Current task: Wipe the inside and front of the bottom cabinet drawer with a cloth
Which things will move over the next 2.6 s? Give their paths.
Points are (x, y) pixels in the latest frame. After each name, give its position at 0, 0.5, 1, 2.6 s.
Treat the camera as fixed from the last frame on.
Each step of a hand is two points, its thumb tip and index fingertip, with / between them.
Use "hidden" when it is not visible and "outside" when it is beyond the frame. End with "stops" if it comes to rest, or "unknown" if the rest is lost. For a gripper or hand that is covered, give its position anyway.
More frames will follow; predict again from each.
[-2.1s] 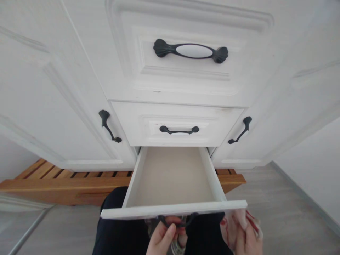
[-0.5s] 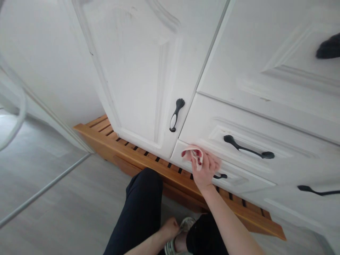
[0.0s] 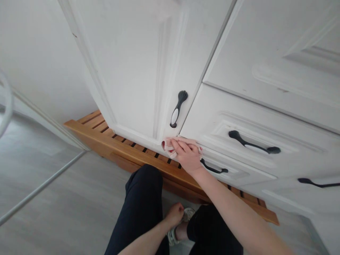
pink and red cloth: (178, 147) (220, 170) (224, 181) (275, 180)
right hand: (175, 152)/(169, 142) (228, 175)/(218, 168) (227, 190)/(221, 185) (266, 184)/(280, 178)

